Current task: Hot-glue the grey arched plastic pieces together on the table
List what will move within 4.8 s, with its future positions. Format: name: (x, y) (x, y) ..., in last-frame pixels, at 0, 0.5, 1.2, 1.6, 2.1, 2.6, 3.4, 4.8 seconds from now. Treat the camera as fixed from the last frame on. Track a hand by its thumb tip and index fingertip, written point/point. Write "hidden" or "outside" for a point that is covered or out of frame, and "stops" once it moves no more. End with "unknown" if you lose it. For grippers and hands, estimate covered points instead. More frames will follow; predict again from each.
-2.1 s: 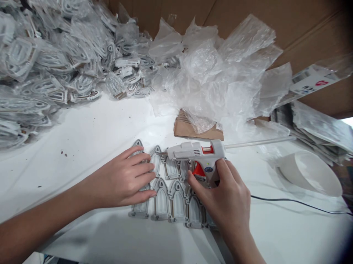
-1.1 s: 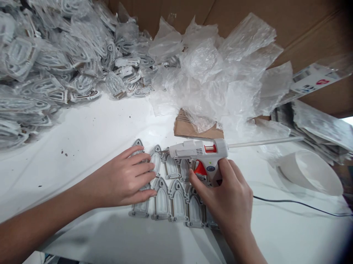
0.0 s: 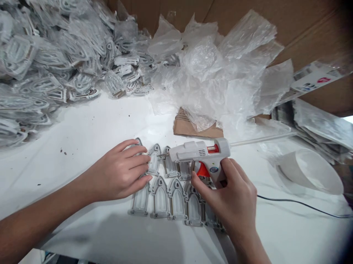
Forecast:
white hot glue gun with red trigger: (205, 155) (199, 161) (197, 161) (197, 161) (199, 162) (203, 160) stops
left hand: (151, 174)/(150, 170) (151, 174)/(149, 169) (151, 175)/(148, 170) (151, 175)/(149, 170) (151, 175)/(149, 170) (151, 176)/(149, 170) (126, 161)/(130, 157) (127, 164)/(132, 161)
right hand: (199, 169)/(222, 182) (200, 176)/(218, 186) (201, 176)/(217, 186) (193, 174)/(216, 185) (195, 175)/(219, 188) (199, 174)/(223, 183) (196, 179)/(222, 190) (195, 179)/(224, 191)

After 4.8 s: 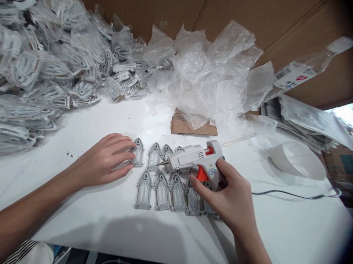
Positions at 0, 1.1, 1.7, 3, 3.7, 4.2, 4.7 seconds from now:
white hot glue gun with red trigger: (200, 158) (188, 139) (184, 142) (183, 142) (185, 143) (187, 147) (187, 147)
left hand: (130, 163)/(135, 160) (130, 162)/(133, 158) (132, 166)/(138, 159) (134, 168)/(142, 158) stops
right hand: (193, 173)/(219, 182) (181, 153)/(202, 163) (180, 155)/(197, 163) (179, 154)/(192, 160) (182, 158)/(199, 163) (185, 162)/(203, 167) (186, 163)/(203, 167)

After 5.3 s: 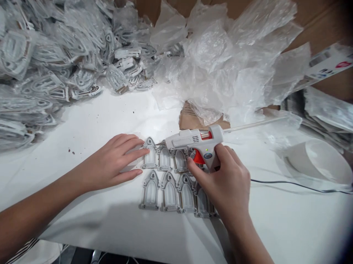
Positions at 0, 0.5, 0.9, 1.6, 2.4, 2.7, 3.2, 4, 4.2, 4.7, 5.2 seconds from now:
white hot glue gun with red trigger: (199, 142) (198, 143) (209, 139) (209, 141) (202, 145) (196, 149) (192, 151) (192, 151) (192, 151) (193, 151) (196, 151)
right hand: (195, 157)/(215, 166) (194, 159)/(214, 166) (199, 156)/(227, 169) (200, 158)/(226, 169) (195, 166)/(220, 170) (197, 169)/(216, 173) (198, 170)/(213, 173) (192, 168)/(212, 172) (189, 167)/(214, 172) (191, 168)/(213, 172) (196, 169)/(216, 173)

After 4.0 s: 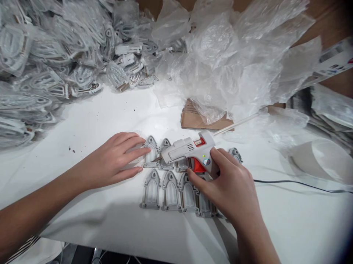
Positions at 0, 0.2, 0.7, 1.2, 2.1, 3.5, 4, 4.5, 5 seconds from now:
white hot glue gun with red trigger: (194, 150) (194, 150) (195, 150) (198, 150) (198, 152) (220, 144) (323, 148) (322, 149) (308, 154)
left hand: (141, 166)/(149, 151) (141, 166)/(149, 151) (141, 166)/(149, 151) (140, 166)/(149, 151) (141, 166)/(149, 151) (140, 165)/(150, 153) (136, 157)/(147, 144) (129, 140)/(136, 128) (111, 85)/(106, 72)
right hand: (194, 167)/(215, 172) (191, 166)/(217, 172) (193, 167)/(216, 172) (198, 169)/(219, 172) (197, 171)/(221, 174) (211, 165)/(232, 172) (293, 171)/(311, 181) (295, 173)/(316, 182) (287, 174)/(302, 182)

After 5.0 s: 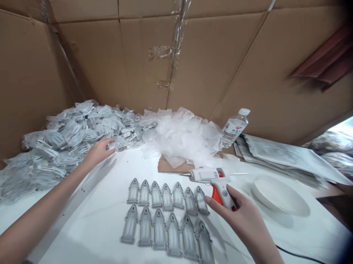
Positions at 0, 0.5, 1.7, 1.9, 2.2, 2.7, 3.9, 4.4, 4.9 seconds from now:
white hot glue gun with red trigger: (213, 180) (208, 182) (206, 185) (206, 186) (203, 186) (207, 191) (205, 189) stops
small clear plastic bag: (117, 144) (123, 142) (127, 158) (133, 161) (128, 162) (127, 162) (127, 162) (126, 162) (112, 154)
grey arched plastic frame: hidden hidden hidden (131, 161) (127, 161) (126, 161) (126, 162) (125, 163) (123, 163)
grey arched plastic frame: hidden hidden hidden (131, 163) (127, 163) (127, 163) (127, 164) (127, 165) (126, 168)
left hand: (115, 147)/(114, 141) (124, 144)/(122, 138) (131, 158)/(125, 159) (132, 156)/(125, 158) (129, 157)/(120, 157) (128, 161)/(120, 161) (128, 159)/(125, 152) (126, 155)/(123, 151) (115, 140)/(114, 140)
right hand: (205, 194)/(223, 202) (201, 197)/(212, 199) (198, 199)/(217, 209) (198, 200)/(215, 209) (199, 200)/(216, 210) (205, 197)/(214, 213) (202, 198)/(207, 208) stops

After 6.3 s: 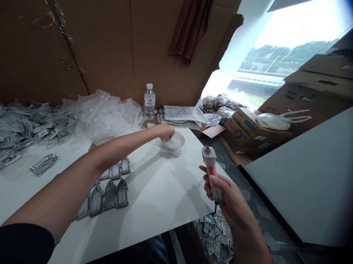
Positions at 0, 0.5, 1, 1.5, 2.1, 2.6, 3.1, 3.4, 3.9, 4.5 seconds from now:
white hot glue gun with red trigger: (211, 167) (206, 164) (196, 159) (184, 152) (140, 146) (135, 146) (133, 147) (135, 148) (117, 149) (118, 156)
small clear plastic bag: (172, 144) (172, 142) (171, 141) (148, 133) hidden hidden hidden hidden hidden hidden
grey arched plastic frame: (42, 162) (42, 162) (42, 162) (43, 160) (45, 158) (47, 158) (49, 157) (45, 156) (77, 179) (79, 183)
left hand: (172, 141)/(173, 137) (174, 139)/(176, 134) (175, 137)/(176, 132) (146, 126)/(147, 125) (33, 160)/(37, 162) (42, 162)/(54, 158) (50, 162)/(44, 160) (47, 161)/(46, 159) (70, 175)/(80, 168) (73, 182)/(81, 170)
right hand: (206, 173)/(198, 168) (201, 169)/(196, 165) (191, 166)/(191, 169) (176, 161)/(187, 170) (132, 158)/(146, 159) (128, 157)/(143, 161) (126, 159)/(140, 162) (127, 160)/(142, 161) (111, 162)/(127, 161) (112, 170)/(125, 169)

